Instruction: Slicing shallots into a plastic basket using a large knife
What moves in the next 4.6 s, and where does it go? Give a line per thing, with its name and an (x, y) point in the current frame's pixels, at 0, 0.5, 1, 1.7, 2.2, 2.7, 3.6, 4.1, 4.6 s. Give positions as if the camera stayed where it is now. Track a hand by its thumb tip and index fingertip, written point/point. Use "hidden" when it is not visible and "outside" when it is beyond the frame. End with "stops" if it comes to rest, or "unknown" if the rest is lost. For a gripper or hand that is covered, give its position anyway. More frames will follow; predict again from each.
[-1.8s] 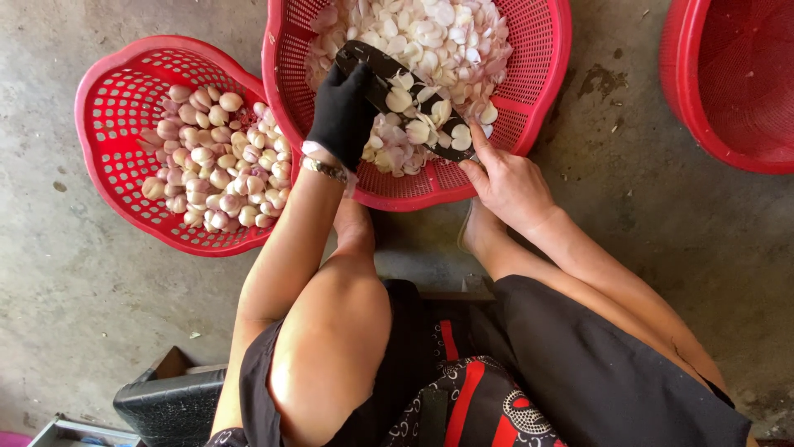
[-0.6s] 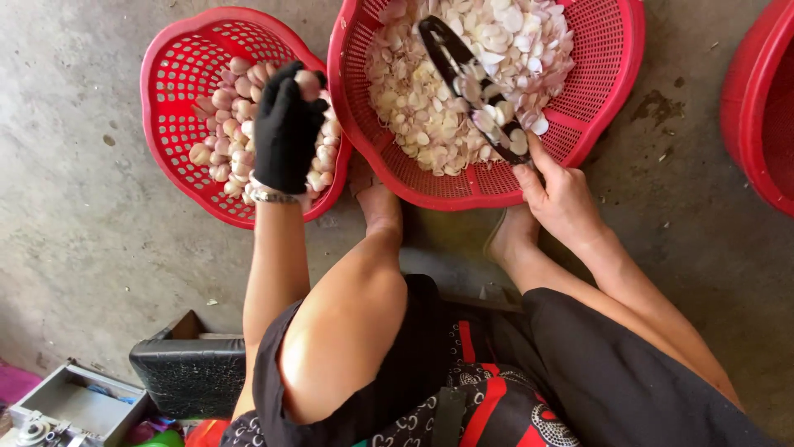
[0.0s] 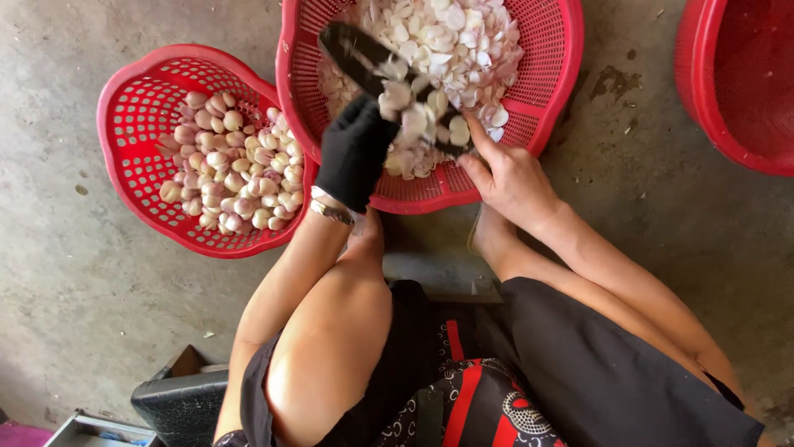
large black slicing knife: (397, 89) (400, 106) (412, 88) (406, 104) (399, 126) (449, 71) (429, 84) (409, 97) (403, 95)
left hand: (375, 109)/(379, 99) (375, 100)/(378, 90) (388, 107)/(391, 89) (366, 86)/(363, 68) (360, 97)/(358, 96) (394, 65)/(399, 45) (343, 81)/(348, 68) (393, 95)/(390, 75) (398, 110)/(393, 82)
right hand: (466, 161)/(466, 118) (469, 161)/(472, 121) (475, 161)/(484, 119) (470, 165)/(480, 123) (461, 181)/(466, 139) (489, 153)/(497, 125) (474, 160)/(483, 126) (465, 165)/(460, 140) (459, 158)/(455, 136)

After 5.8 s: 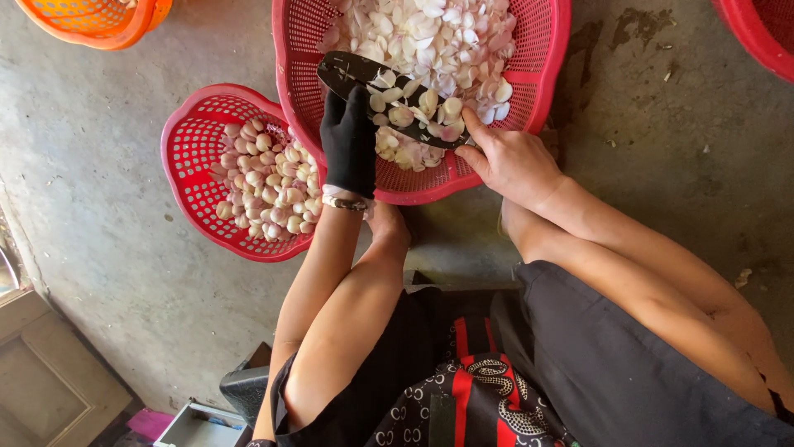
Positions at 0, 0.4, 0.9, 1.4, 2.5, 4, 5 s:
large black slicing knife: (393, 99) (394, 101) (395, 106) (414, 87) (369, 121) (375, 113) (388, 98)
peeled shallot: hidden hidden hidden (267, 145) (360, 123) hidden hidden
left hand: (369, 106)/(359, 77) (355, 97)/(357, 85) (357, 92)/(361, 85) (268, 143)/(259, 137) (364, 132)/(359, 109) (355, 106)/(354, 92) (357, 91)/(348, 71)
right hand: (463, 148)/(468, 105) (462, 148)/(469, 105) (467, 150)/(472, 105) (480, 140)/(487, 102) (449, 165)/(441, 129) (454, 149)/(453, 107) (458, 143)/(463, 99)

